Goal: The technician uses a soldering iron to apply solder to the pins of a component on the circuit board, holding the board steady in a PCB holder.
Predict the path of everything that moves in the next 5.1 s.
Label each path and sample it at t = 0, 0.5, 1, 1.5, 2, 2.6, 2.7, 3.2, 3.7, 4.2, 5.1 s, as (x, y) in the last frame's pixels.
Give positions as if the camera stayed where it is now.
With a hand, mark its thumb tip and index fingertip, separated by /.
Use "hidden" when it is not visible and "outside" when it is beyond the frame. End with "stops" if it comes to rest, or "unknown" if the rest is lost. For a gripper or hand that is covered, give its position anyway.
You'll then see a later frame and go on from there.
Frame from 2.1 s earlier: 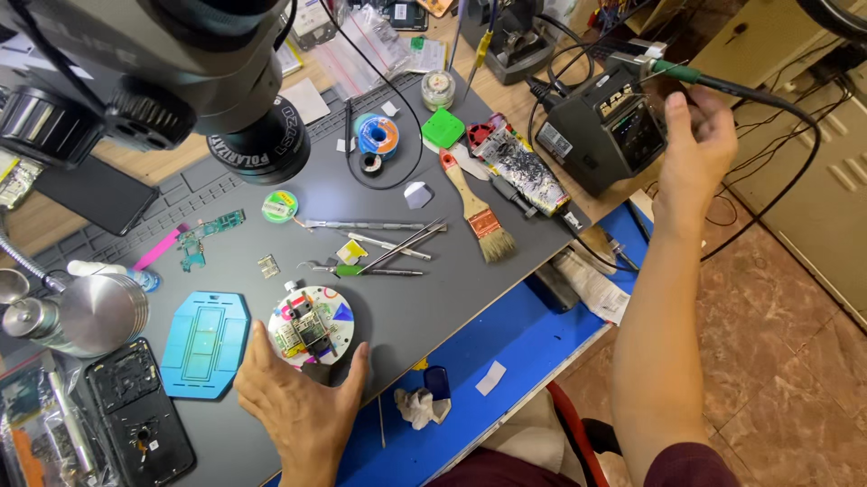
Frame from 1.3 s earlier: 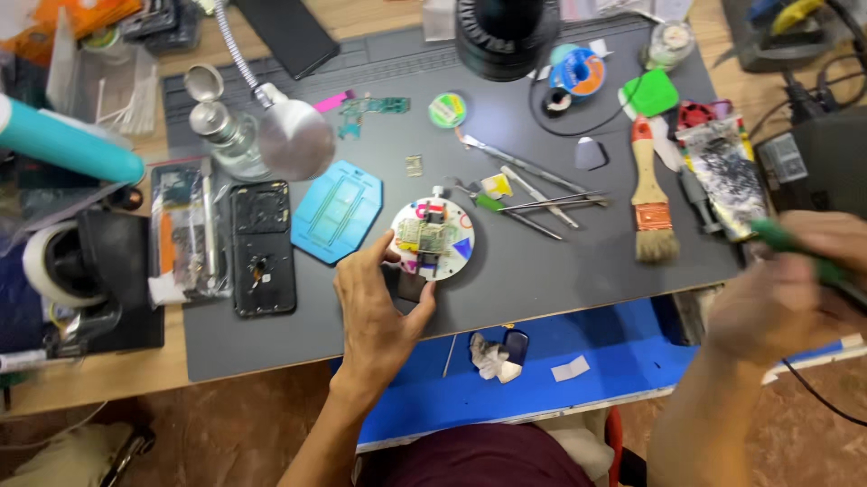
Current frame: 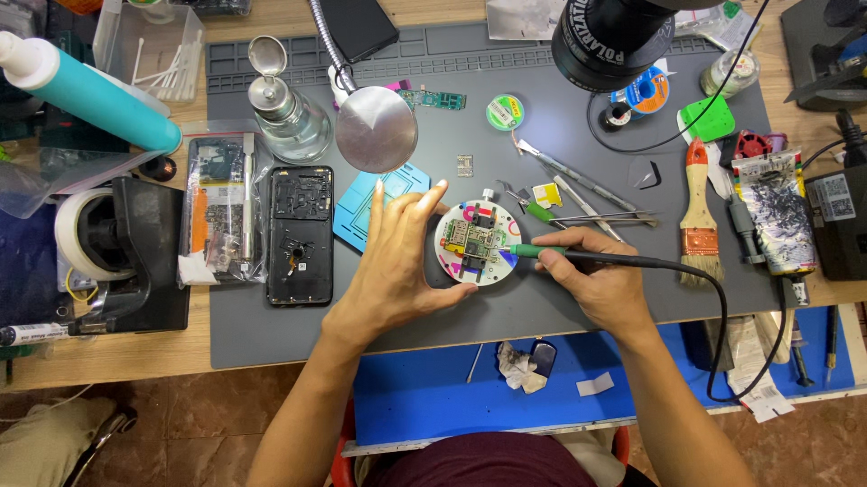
left hand: (477, 289)/(445, 184) (476, 288)/(443, 186) (476, 290)/(443, 188) (480, 295)/(453, 185) (481, 291)/(449, 184) (482, 291)/(450, 186) (482, 291)/(449, 186) (475, 277)/(441, 188) (426, 239)/(411, 182) stops

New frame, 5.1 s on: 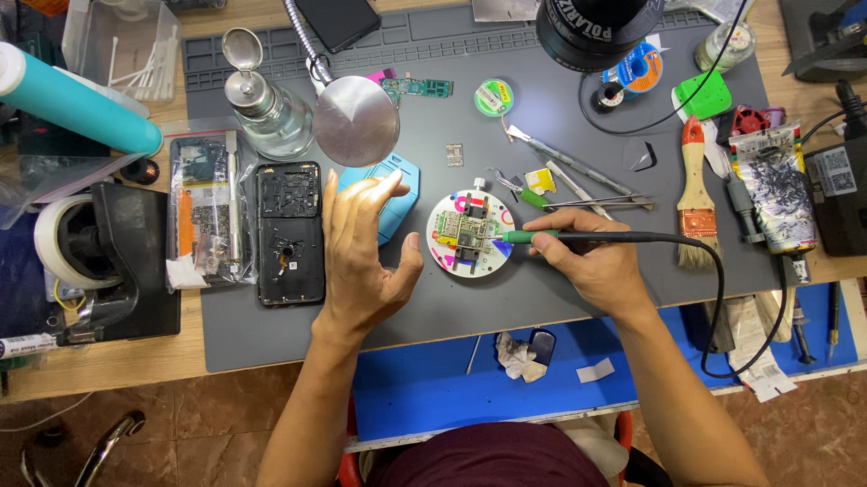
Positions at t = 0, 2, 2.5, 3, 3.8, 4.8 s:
green-handled soldering iron: (545, 237) outside hidden hidden outside hidden
left hand: (415, 234)/(400, 177) (437, 286)/(444, 266) (417, 296)/(424, 271) (384, 293)/(391, 276) (429, 273)/(438, 255) (332, 247)/(334, 231)
right hand: (534, 236)/(531, 227) outside unknown

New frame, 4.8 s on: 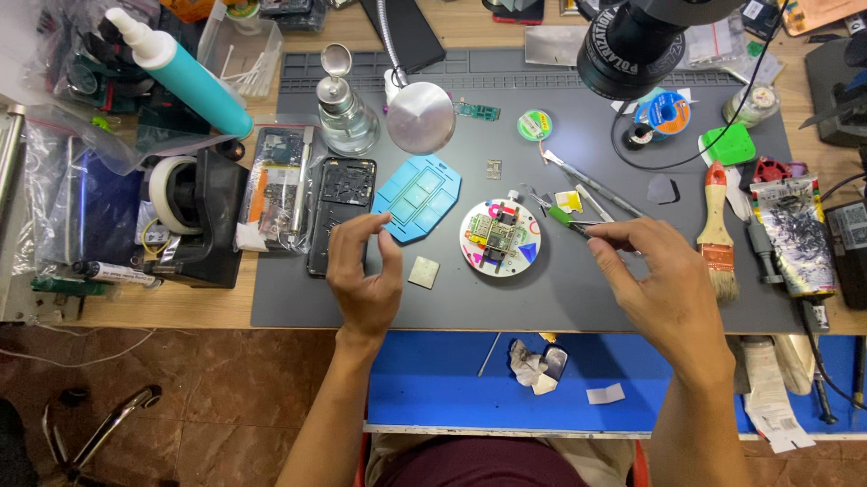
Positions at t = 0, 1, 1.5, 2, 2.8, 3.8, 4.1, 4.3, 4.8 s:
blue-lined desk drawer: (603, 383) (603, 383) (603, 383) (603, 383) (610, 395) (596, 433) (596, 433) (596, 433) (600, 415)
purple flux syringe with metal plunger: (820, 392) (820, 392) (820, 392) (820, 392) (820, 392) (851, 472) outside outside outside
stained yellow and white squeeze tube: (794, 237) (794, 237) (813, 177) (813, 197) stops
long metal tweezers: (616, 230) (581, 223) stops
left hand: (383, 230)/(387, 214) (390, 227)/(399, 212) (392, 230)/(400, 213) (393, 229)/(404, 212) (401, 227)/(414, 213) (393, 236)/(401, 216) (400, 235)/(408, 217) (394, 235)/(404, 218) (393, 238)/(399, 218)
right hand: (596, 247)/(590, 234) (737, 241)/(747, 221) (850, 199)/outside (797, 411)/(797, 399) (626, 443)/(632, 447) (840, 466)/(850, 466) outside outside outside

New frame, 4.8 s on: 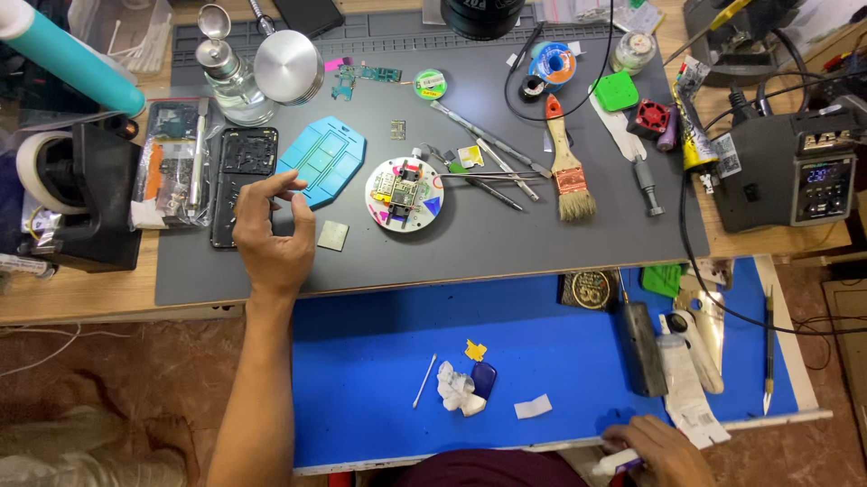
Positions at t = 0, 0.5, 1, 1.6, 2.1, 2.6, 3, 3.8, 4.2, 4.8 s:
blue-lined desk drawer: (535, 363) (532, 317) (503, 315) stops
purple flux syringe with metal plunger: (620, 461) (604, 350) (515, 242) (493, 122) (447, 121) (438, 139) (435, 144) (444, 143) stops
left hand: (293, 197)/(294, 175) (301, 199)/(303, 176) (321, 205)/(318, 179) (394, 215)/(378, 141) (399, 245)/(373, 140) (399, 234)/(373, 141) stops
right hand: (638, 462)/(608, 435) (602, 366)/(590, 340) (543, 274)/(516, 255) (492, 143)/(488, 115) (529, 99)/(484, 160) (478, 115)/(464, 176) (469, 120)/(462, 175) (479, 114)/(465, 170) (479, 107)/(462, 165) (484, 103)/(465, 160)

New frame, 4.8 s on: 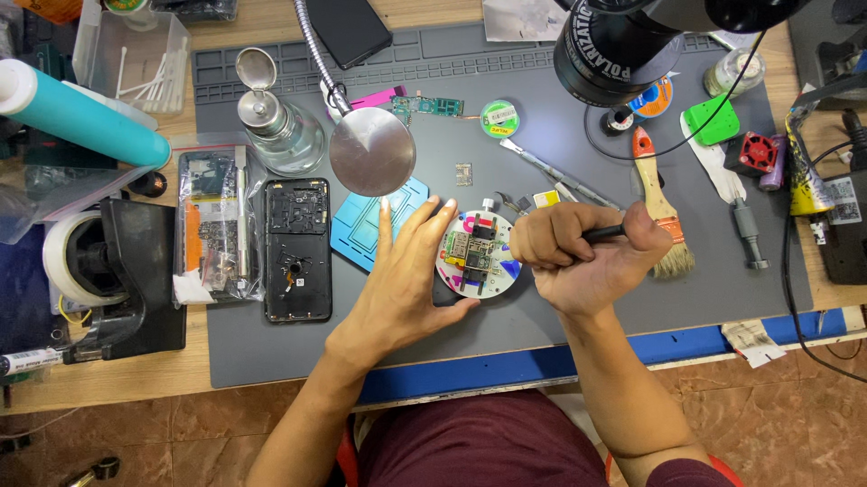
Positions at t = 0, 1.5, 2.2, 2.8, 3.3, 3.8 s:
purple flux syringe with metal plunger: (573, 238) (570, 242) (760, 221) (707, 202) (678, 191) (678, 191)
left hand: (473, 303)/(453, 209) (474, 304)/(454, 210) (477, 306)/(458, 210) (477, 304)/(465, 213) (477, 306)/(468, 215) (492, 305)/(462, 208)
right hand: (637, 211)/(586, 255) (633, 212)/(585, 260) (750, 249)/(764, 207) (720, 165)/(750, 143) outside outside

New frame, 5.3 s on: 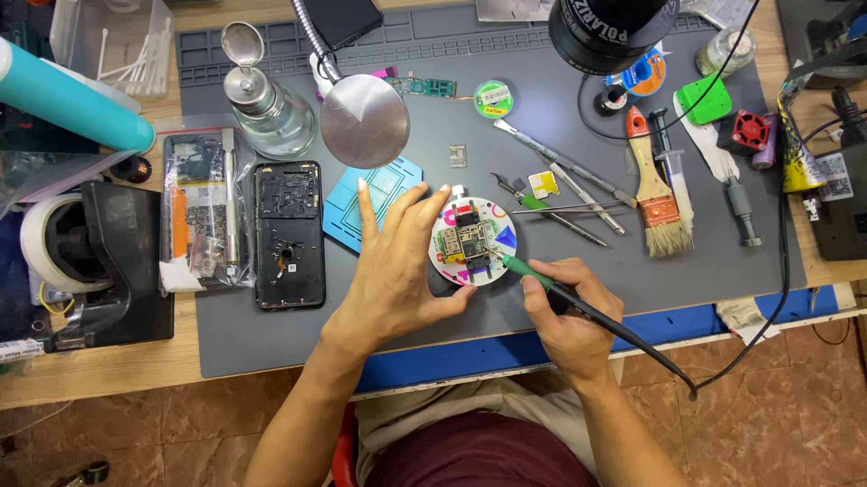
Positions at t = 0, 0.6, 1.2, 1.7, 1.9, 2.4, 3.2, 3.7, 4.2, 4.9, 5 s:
green-handled soldering iron: (539, 279) (536, 281) (536, 280) (534, 280) (534, 281) (557, 248) (544, 246) stops
left hand: (471, 288)/(446, 193) (472, 286)/(447, 192) (472, 286)/(447, 192) (472, 286)/(447, 192) (472, 287)/(447, 192) (486, 289)/(448, 186) stops
right hand: (529, 277)/(534, 267) (524, 280)/(532, 267) (522, 279)/(529, 267) (522, 279)/(528, 267) (522, 278)/(528, 267) (553, 257)/(556, 240) (542, 244)/(535, 238) stops

